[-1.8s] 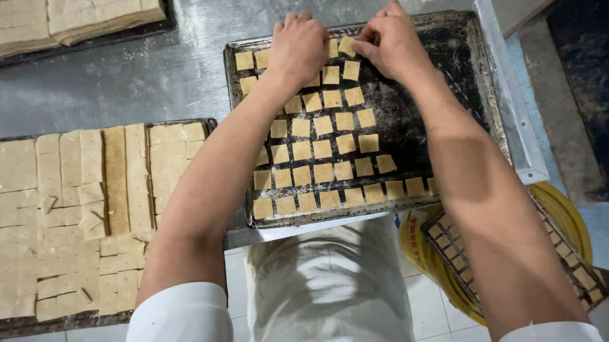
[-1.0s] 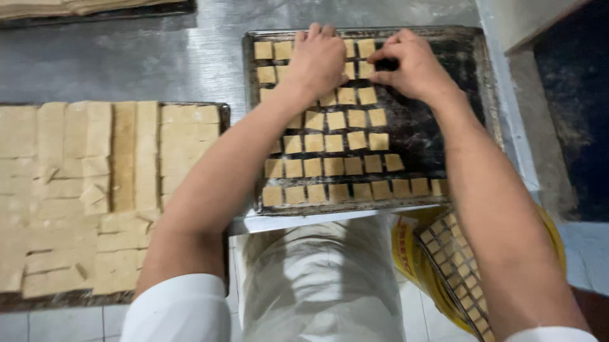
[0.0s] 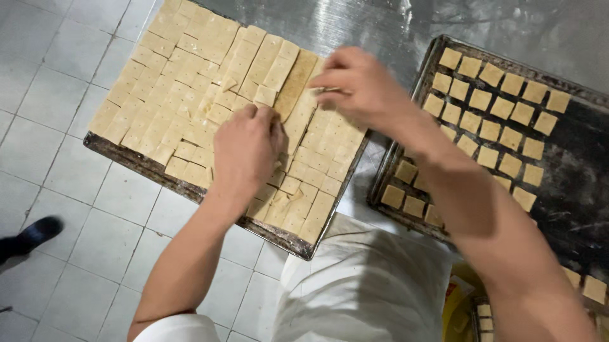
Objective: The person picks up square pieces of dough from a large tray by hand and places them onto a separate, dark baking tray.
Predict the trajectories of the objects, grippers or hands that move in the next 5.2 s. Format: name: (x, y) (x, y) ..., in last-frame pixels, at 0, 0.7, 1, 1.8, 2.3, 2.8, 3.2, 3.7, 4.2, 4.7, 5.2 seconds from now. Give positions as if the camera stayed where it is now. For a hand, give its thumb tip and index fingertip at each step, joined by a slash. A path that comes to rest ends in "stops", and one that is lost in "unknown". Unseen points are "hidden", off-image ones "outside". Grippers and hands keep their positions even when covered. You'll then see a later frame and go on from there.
short dough strip: (300, 74) (295, 98) (290, 104) (294, 109) (462, 150) (588, 273) (591, 275) (588, 283) (594, 287) (598, 294) (579, 287)
short dough strip: (284, 108) (282, 122) (275, 120) (277, 122) (407, 164) outside (599, 270) outside (594, 284) (547, 271) (547, 271)
left hand: (280, 125)/(272, 123) (278, 128)/(274, 129) (271, 119)/(270, 117) (274, 123)/(274, 122) (415, 162)/(413, 161) (608, 278)/(607, 270) (606, 261)/(605, 249) (607, 280)/(604, 269) outside outside outside
right hand: (315, 105)/(314, 92) (290, 109)/(287, 107) (288, 100)/(291, 102) (295, 109)/(295, 110) (505, 162)/(499, 153) outside outside outside outside outside outside

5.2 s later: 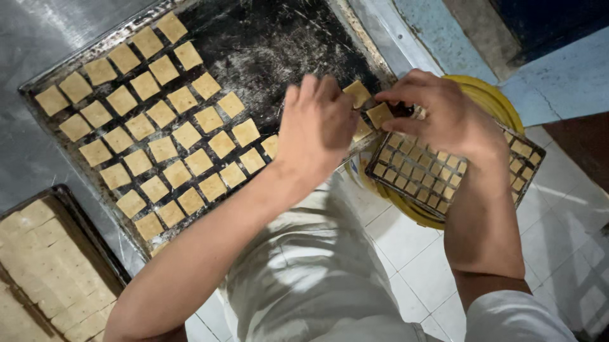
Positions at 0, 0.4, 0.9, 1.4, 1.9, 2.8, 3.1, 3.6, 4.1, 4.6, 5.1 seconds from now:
small dough piece: hidden hidden outside outside (215, 137) (293, 119) hidden hidden hidden hidden hidden
left hand: (352, 120)/(346, 112) (231, 162)/(228, 157) outside outside (207, 151)/(201, 144) (272, 135)/(268, 123) (213, 183)/(197, 159) outside outside outside outside
right hand: (385, 126)/(379, 97) (359, 89)/(360, 73) (189, 156)/(170, 141) (262, 137)/(255, 122) (341, 108)/(335, 95) (301, 118)/(297, 104) (306, 100)/(293, 79) unknown

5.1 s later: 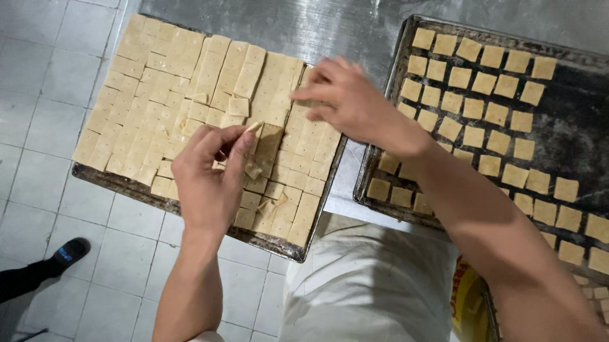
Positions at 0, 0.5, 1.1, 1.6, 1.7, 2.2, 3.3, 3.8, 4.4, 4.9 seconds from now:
short dough strip: (253, 128) (243, 148) (352, 122) (578, 175) (601, 186) (601, 181) hidden (573, 169) (573, 169) hidden
short dough strip: (277, 107) (271, 115) (439, 73) outside outside outside outside outside stops
short dough strip: hidden hidden hidden hidden hidden hidden hidden (318, 37) (303, 29) (299, 40)
square dough piece: hidden hidden hidden hidden hidden (314, 75) (314, 75) (314, 75) (314, 75) (335, 69)
left hand: (249, 137)/(245, 131) (240, 156)/(236, 149) (352, 128)/(351, 119) (605, 173)/(595, 165) outside outside outside (336, 34)/(315, 22) (297, 25)/(294, 18) (326, 38)/(330, 24)
right hand: (304, 121)/(292, 103) (279, 123)/(275, 115) (440, 65)/(431, 67) outside outside outside outside outside (444, 121)/(450, 108) (347, 77)/(357, 74)

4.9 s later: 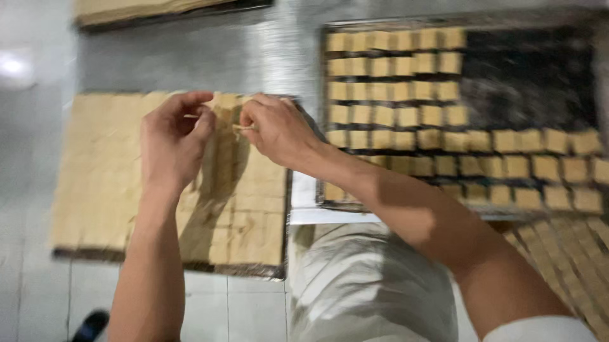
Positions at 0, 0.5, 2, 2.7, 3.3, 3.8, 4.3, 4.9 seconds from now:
short dough strip: (195, 115) (482, 125) (463, 119) (463, 119) (463, 119) (463, 119) hidden hidden
square dough piece: (242, 126) (506, 106) (495, 123) stops
short dough strip: hidden hidden (175, 181) (159, 198) (203, 153) (447, 120) (465, 91) (475, 89)
short dough strip: hidden hidden (162, 136) (171, 163) (235, 97) (523, 101) (514, 95) (504, 91)
left hand: (212, 110)/(214, 97) (488, 108)/(496, 110) (173, 182)/(164, 184) (143, 198)/(148, 190) (191, 153)/(194, 142) (458, 109)/(453, 108) (476, 77)/(476, 76) (472, 90)/(471, 72)
right hand: (252, 131)/(260, 126) (518, 107)/(528, 105) (212, 149)/(209, 141) (175, 163)/(182, 159) (235, 77)/(233, 82) (515, 78)/(511, 81) (517, 86)/(521, 76) (501, 90)/(502, 65)

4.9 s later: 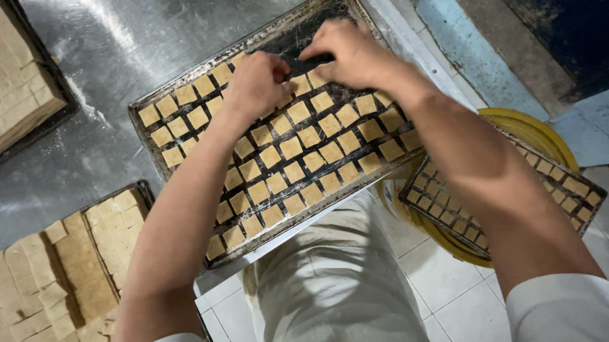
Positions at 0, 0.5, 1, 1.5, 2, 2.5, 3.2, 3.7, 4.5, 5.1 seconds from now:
short dough strip: (298, 85) (316, 79) (309, 84) (303, 90) (297, 95) (297, 95) (297, 95) (297, 95) hidden hidden
short dough strip: (320, 76) (341, 66) (354, 60) (354, 64) (345, 66) hidden hidden hidden hidden hidden
short dough strip: hidden hidden hidden hidden (61, 219) (217, 95) (346, 74) (341, 75) stops
left hand: (293, 89)/(284, 73) (322, 93)/(315, 62) (337, 83)/(329, 54) (299, 93)/(281, 76) (55, 223)/(39, 239) (213, 108)/(206, 111) (355, 81)/(344, 57) (91, 150)/(90, 141) (22, 289)/(23, 285) outside
right hand: (316, 76)/(305, 56) (348, 77)/(335, 49) (358, 72)/(348, 47) (355, 71)/(344, 43) (355, 63)/(353, 44) (325, 89)/(310, 55) (384, 48)/(393, 44) unknown

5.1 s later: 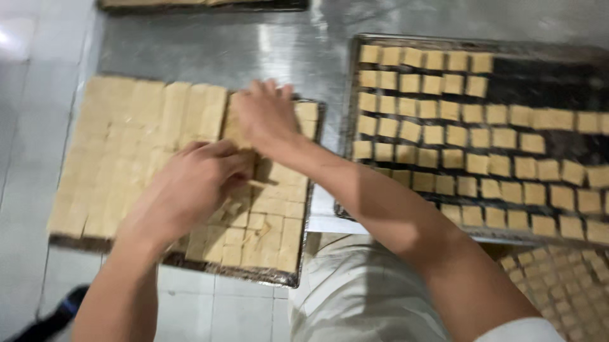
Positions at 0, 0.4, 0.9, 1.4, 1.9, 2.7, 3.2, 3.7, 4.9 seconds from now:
small dough piece: (245, 179) (360, 169) (586, 177) (608, 160) (605, 159) hidden hidden hidden hidden
short dough strip: (238, 119) (410, 53) outside outside outside (509, 85) (479, 90) (479, 90) hidden
short dough strip: hidden hidden hidden hidden hidden hidden (238, 169) (239, 170) (542, 113)
short dough strip: hidden hidden hidden hidden hidden hidden (244, 137) (238, 143) (567, 108)
left hand: (242, 184)/(247, 173) (348, 168)/(351, 161) (582, 166)/(572, 164) (590, 154)/(588, 151) (599, 168)/(607, 146) (270, 52)/(273, 36) (236, 125)/(242, 122) (267, 217)/(271, 205) (550, 102)/(550, 103)
right hand: (244, 115)/(245, 108) (358, 53)/(360, 60) outside outside outside (504, 71)/(505, 67) (348, 88)/(347, 87) (239, 150)/(242, 142) (583, 105)/(581, 107)

